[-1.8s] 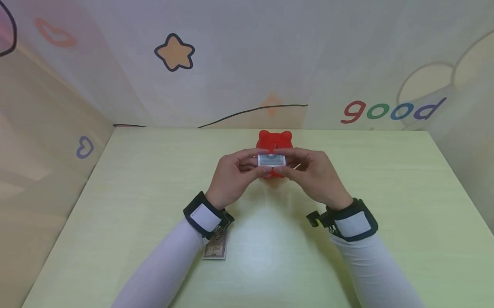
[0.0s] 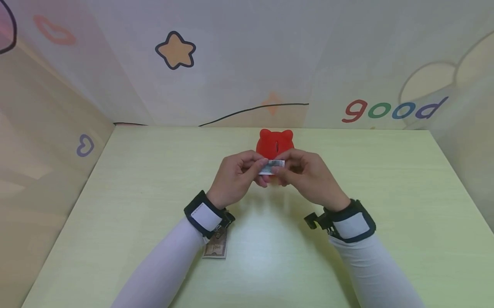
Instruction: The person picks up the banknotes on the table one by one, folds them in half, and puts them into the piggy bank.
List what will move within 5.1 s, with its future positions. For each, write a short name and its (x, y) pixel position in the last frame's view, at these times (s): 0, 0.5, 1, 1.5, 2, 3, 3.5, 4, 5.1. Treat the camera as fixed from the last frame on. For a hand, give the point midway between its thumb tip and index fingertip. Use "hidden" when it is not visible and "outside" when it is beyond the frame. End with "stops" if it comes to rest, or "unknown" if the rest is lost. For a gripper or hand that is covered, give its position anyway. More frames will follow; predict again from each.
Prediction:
blue-green banknote: (272, 167) (273, 170) (273, 172) (274, 174) (276, 173) (302, 151) (301, 153) (301, 152) (295, 148)
left hand: (272, 166) (272, 169) (273, 170) (274, 172) (275, 174) (271, 150) (278, 147) stops
right hand: (275, 168) (274, 172) (276, 170) (278, 170) (281, 169) (306, 148) (304, 148) (304, 148) (298, 143)

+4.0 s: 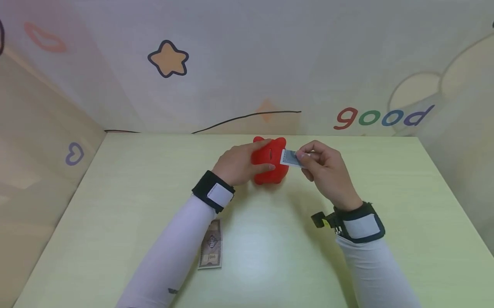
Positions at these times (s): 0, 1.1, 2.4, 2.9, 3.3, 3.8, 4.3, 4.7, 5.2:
blue-green banknote: (293, 158) (288, 155) (279, 149) (278, 150) (277, 151) stops
right hand: (297, 154) (290, 150) (278, 143) (274, 146) (272, 150) (272, 149) (268, 146) (270, 143) (271, 142)

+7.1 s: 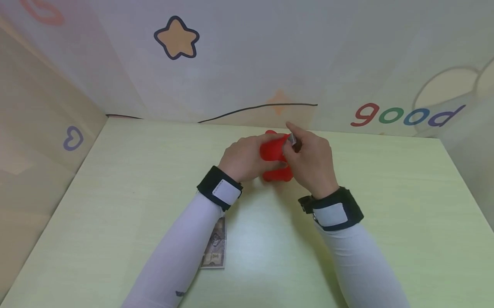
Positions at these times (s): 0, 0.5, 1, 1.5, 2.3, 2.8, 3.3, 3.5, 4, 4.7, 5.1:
right hand: (287, 134) (285, 137) (282, 140) (282, 141) (288, 140) (286, 144) (286, 143) (286, 144) (286, 145) (288, 145) (273, 165)

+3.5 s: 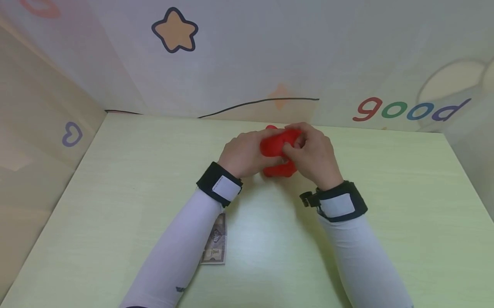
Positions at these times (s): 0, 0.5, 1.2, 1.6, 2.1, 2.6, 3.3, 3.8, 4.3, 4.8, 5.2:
purple-brown banknote: (215, 239) (215, 239) (215, 239) (215, 239) (215, 239) (215, 239) (215, 239) (222, 232) (253, 198) (291, 167) (295, 150)
left hand: (284, 146) (284, 145) (284, 146) (281, 146) (279, 144) (243, 161) (219, 211) (223, 212) (257, 179) (286, 155) (286, 145)
right hand: (287, 140) (287, 140) (289, 141) (274, 162) (268, 174) (256, 186) (239, 205) (236, 213) (261, 185) (292, 157) (303, 143)

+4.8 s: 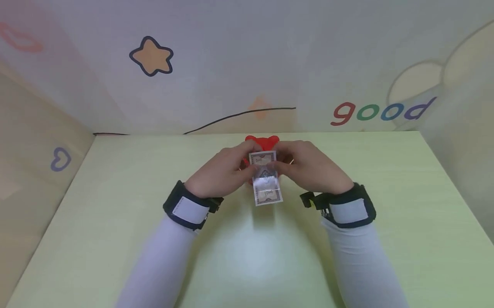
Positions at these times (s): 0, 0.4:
purple-brown banknote: (266, 175) (269, 159)
right hand: (270, 164) (280, 151)

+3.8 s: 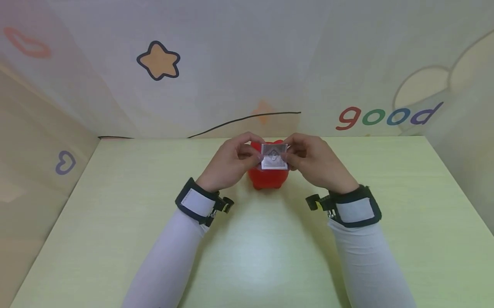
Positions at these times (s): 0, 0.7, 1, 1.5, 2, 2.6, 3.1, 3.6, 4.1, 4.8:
purple-brown banknote: (274, 157) (273, 157) (272, 156) (273, 155) (273, 157) (271, 151) (270, 150) (271, 150) (272, 149) (282, 138)
left hand: (265, 152) (266, 152) (264, 149) (268, 153) (272, 159) (269, 153) (268, 151) (269, 153) (271, 151) (267, 144)
right hand: (283, 154) (281, 151) (281, 150) (276, 154) (277, 155) (275, 151) (273, 149) (274, 148) (275, 146) (284, 134)

